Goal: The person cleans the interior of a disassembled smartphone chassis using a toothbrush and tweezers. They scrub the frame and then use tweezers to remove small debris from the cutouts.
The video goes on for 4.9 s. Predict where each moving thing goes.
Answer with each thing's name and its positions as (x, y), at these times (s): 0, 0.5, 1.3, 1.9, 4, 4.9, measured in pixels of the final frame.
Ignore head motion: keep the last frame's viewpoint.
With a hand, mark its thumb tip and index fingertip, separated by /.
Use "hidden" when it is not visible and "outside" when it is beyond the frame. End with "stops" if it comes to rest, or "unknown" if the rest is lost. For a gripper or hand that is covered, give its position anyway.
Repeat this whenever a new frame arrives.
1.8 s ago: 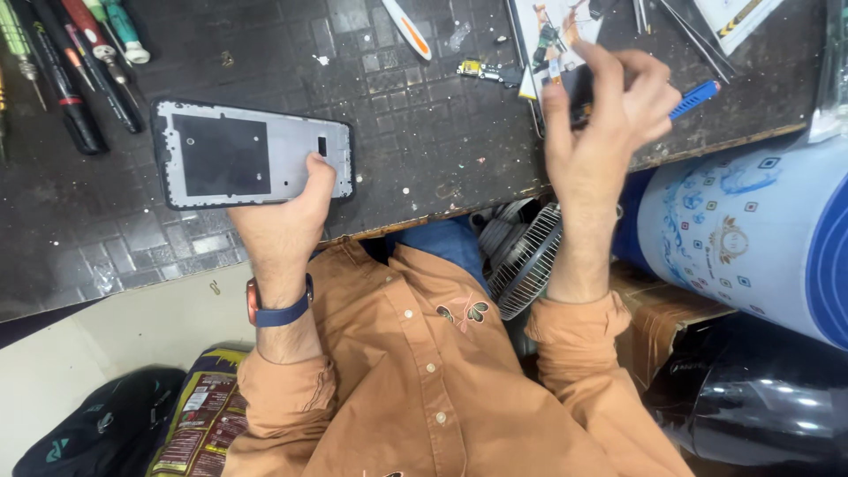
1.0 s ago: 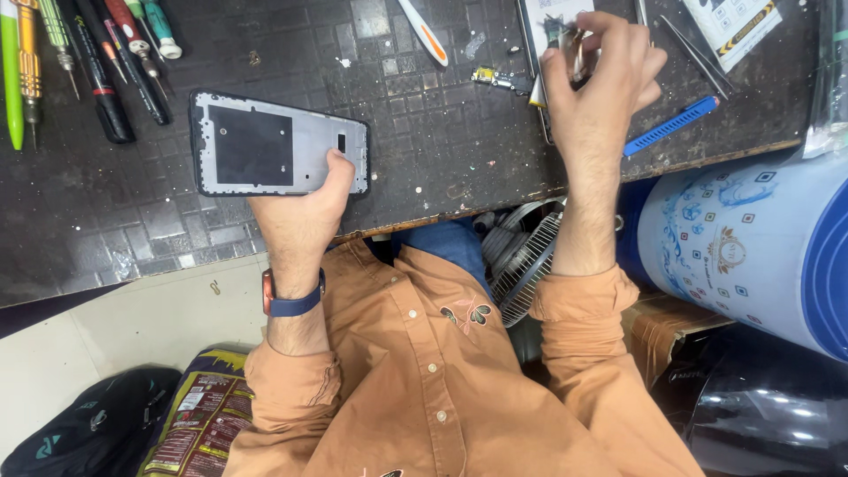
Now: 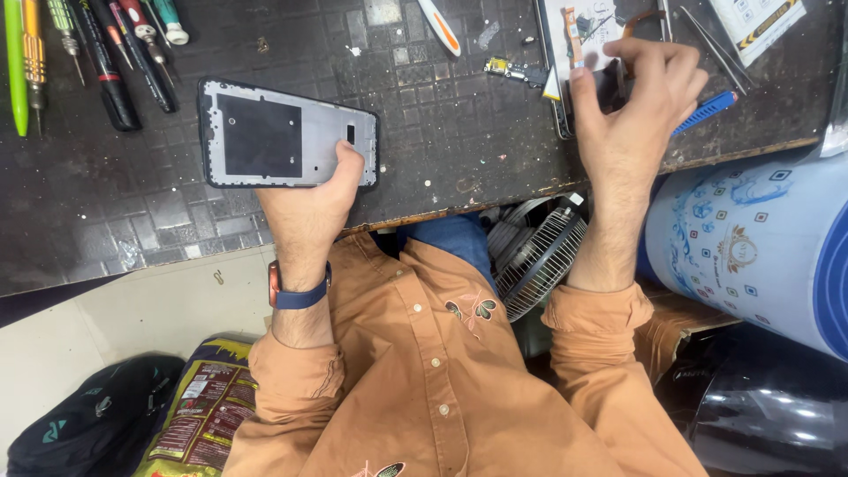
grey phone chassis with black rim: (290, 135) (289, 137) (290, 136) (291, 135) (306, 120) (333, 129)
phone display panel with orange flex cable: (586, 53) (584, 58) (619, 62) (679, 97) (618, 9) hidden
small dark circuit board with thin wire: (586, 27) (586, 27) (586, 27) (586, 27) (586, 27) (569, 14)
right hand: (577, 78)/(609, 57) (564, 134)/(640, 72) (635, 113)/(666, 92) (717, 131)/(780, 97) outside (585, 33)/(597, 16)

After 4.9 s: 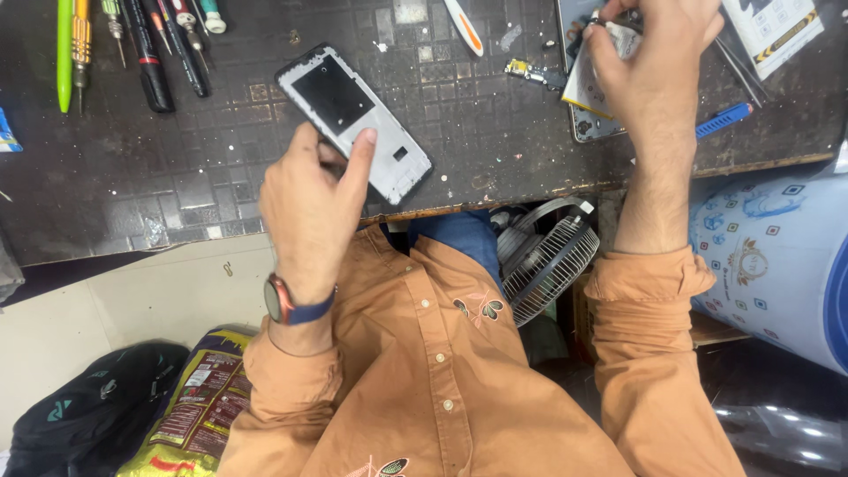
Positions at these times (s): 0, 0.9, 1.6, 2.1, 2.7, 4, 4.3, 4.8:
grey phone chassis with black rim: (354, 123) (386, 132) stops
small dark circuit board with thin wire: (590, 21) (430, 136) (407, 132) (385, 121) (373, 119) (325, 129) (320, 142) (351, 155)
thin black strip: hidden hidden hidden (401, 137) (405, 144) (375, 129) (370, 140) (368, 115)
left hand: (367, 136)/(336, 151) (399, 161)/(371, 113) (394, 142)/(384, 126) (376, 134)/(366, 122) (364, 132)/(354, 121) (317, 139)/(311, 129) (305, 151)/(303, 139) (344, 162)/(336, 150)
right hand: (601, 43)/(614, 27) (443, 140)/(455, 134) (419, 146)/(439, 103) (414, 144)/(419, 132) (424, 148)/(425, 132) (406, 158)/(394, 139) (380, 147)/(372, 132) (462, 89)/(467, 74)

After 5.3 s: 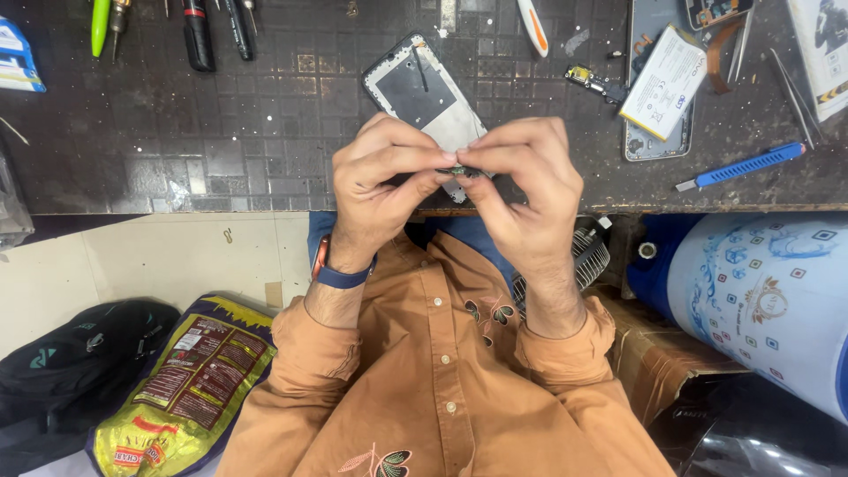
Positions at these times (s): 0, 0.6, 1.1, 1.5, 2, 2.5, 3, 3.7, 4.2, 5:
small dark circuit board with thin wire: (457, 170) (458, 155) (459, 144) (464, 142) (457, 156) (446, 138) (470, 135) stops
silver curved-tip tweezers: (741, 42) (741, 42) (741, 42) (741, 42) (741, 42) (741, 42) (741, 42) (741, 42) (741, 42) (822, 100)
left hand: (451, 169)/(446, 151) (440, 153)/(434, 134) (445, 145)/(448, 121) (447, 144)/(450, 118) (440, 157)/(439, 137) (443, 148)/(432, 133) (466, 144)/(461, 129) stops
right hand: (460, 171)/(467, 150) (476, 163)/(483, 138) (465, 148)/(480, 140) (466, 143)/(487, 132) (452, 165)/(468, 146) (501, 154)/(522, 139) (523, 154)/(543, 140) outside (809, 112)/(825, 95) outside/(823, 85)

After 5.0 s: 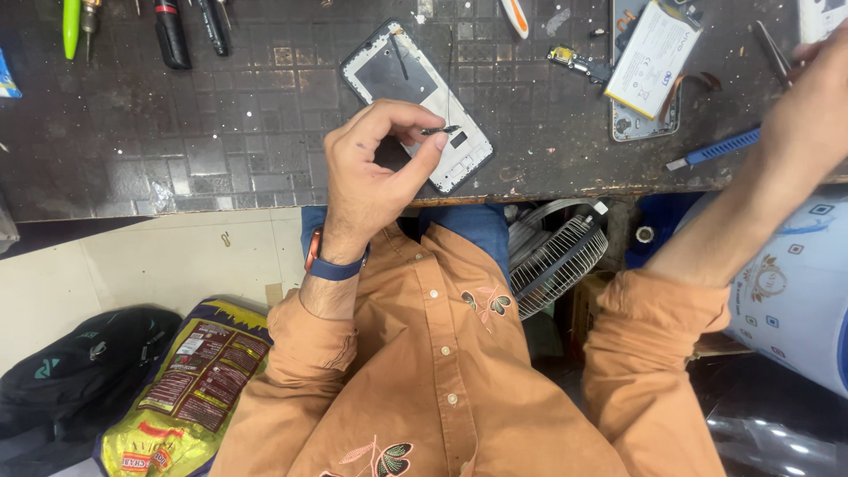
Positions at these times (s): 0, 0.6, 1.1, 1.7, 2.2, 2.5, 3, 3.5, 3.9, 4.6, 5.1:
small dark circuit board with thin wire: (440, 130) (435, 132) (430, 140) (430, 138) (435, 136) (436, 136) (436, 140) (437, 138) (436, 148) (433, 152) (427, 142)
silver curved-tip tweezers: (800, 69) (664, 162) (576, 144) (514, 169) (514, 171) (512, 158) (506, 146) (491, 199) (471, 222) (461, 226) (520, 183)
left hand: (438, 136)/(431, 122) (435, 139)/(428, 125) (433, 144)/(430, 130) (428, 141)/(431, 98) (430, 140)/(434, 94) (433, 145)/(440, 96) (432, 145)/(445, 103) (434, 146)/(446, 116) (435, 153)/(446, 132) (429, 148)/(440, 136) (424, 144)/(440, 108)
right hand: (842, 44)/(806, 55) (593, 195)/(614, 169) (509, 136)/(523, 121) (443, 143)/(457, 137) (443, 138)/(457, 134) (452, 133)/(458, 131) (446, 135)/(455, 132) (439, 142)/(449, 145) (443, 151)/(444, 159) (441, 170)/(444, 176) (458, 151)/(482, 135)

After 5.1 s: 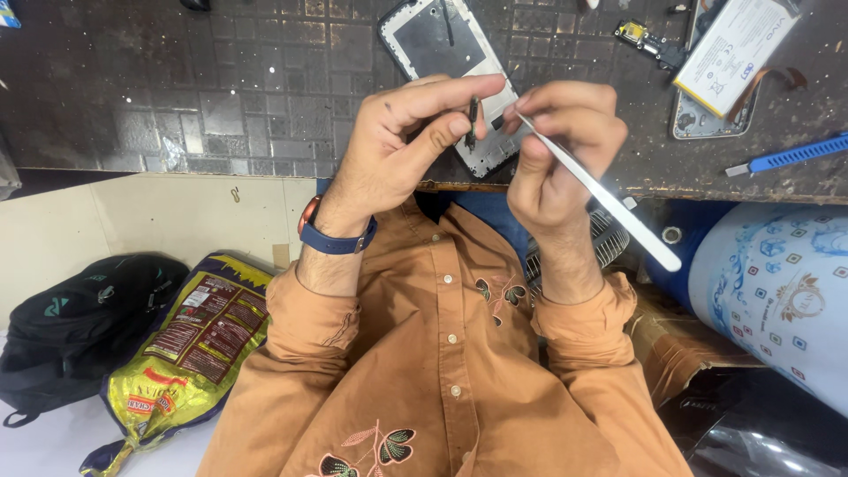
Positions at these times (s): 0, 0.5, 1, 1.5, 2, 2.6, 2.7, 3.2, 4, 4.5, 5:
small dark circuit board with thin wire: (473, 119) (473, 119) (476, 121) (476, 122) (475, 123) (476, 123) (474, 120) (471, 121) (456, 111) (466, 111) (469, 112)
silver curved-tip tweezers: (596, 189) (593, 173) (587, 175) (584, 178) (553, 186) (518, 220) (515, 216) (506, 213) (609, 84) (596, 155) (586, 157)
left hand: (469, 122)/(492, 81) (471, 124)/(488, 87) (472, 126)/(489, 89) (474, 124)/(494, 86) (473, 124)/(495, 95) (477, 135)/(493, 104) (473, 130)/(489, 104) (467, 126)/(481, 106) (453, 116)/(474, 90) (465, 115)/(483, 83) (466, 114)/(486, 83)
right hand: (511, 136)/(540, 119) (502, 134)/(520, 118) (496, 129)/(515, 117) (492, 130)/(512, 120) (480, 122)/(489, 125) (481, 122)/(486, 128) (479, 119)/(484, 127) (472, 126)/(476, 136) (555, 92)/(536, 63) (534, 134)/(549, 107) (517, 137)/(543, 117)

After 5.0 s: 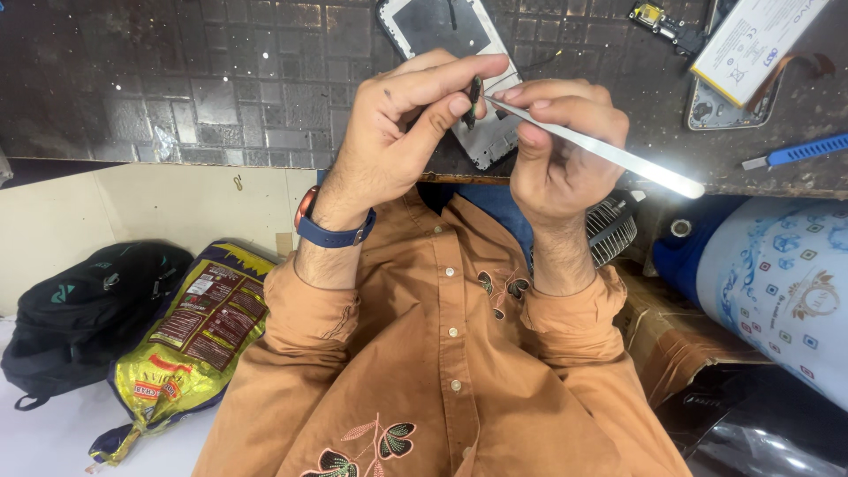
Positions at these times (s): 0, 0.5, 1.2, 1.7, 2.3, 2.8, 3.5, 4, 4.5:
silver curved-tip tweezers: (596, 147) (571, 170) (586, 58) (571, 58) (611, 95) (566, 110) (598, 58) (606, 109) (616, 106)
left hand: (470, 101)/(491, 68) (470, 99)/(493, 66) (464, 106)/(489, 82) (461, 109)/(486, 82) (460, 102)/(482, 75) (464, 105)/(486, 76) (456, 102)/(480, 76) stops
right hand: (523, 125)/(551, 105) (501, 125)/(527, 111) (507, 82)/(507, 89) (526, 86)/(519, 74) (508, 102)/(516, 79) (482, 98)/(489, 95) (524, 93)/(520, 70) (503, 108)/(509, 81) (509, 103)/(514, 82)

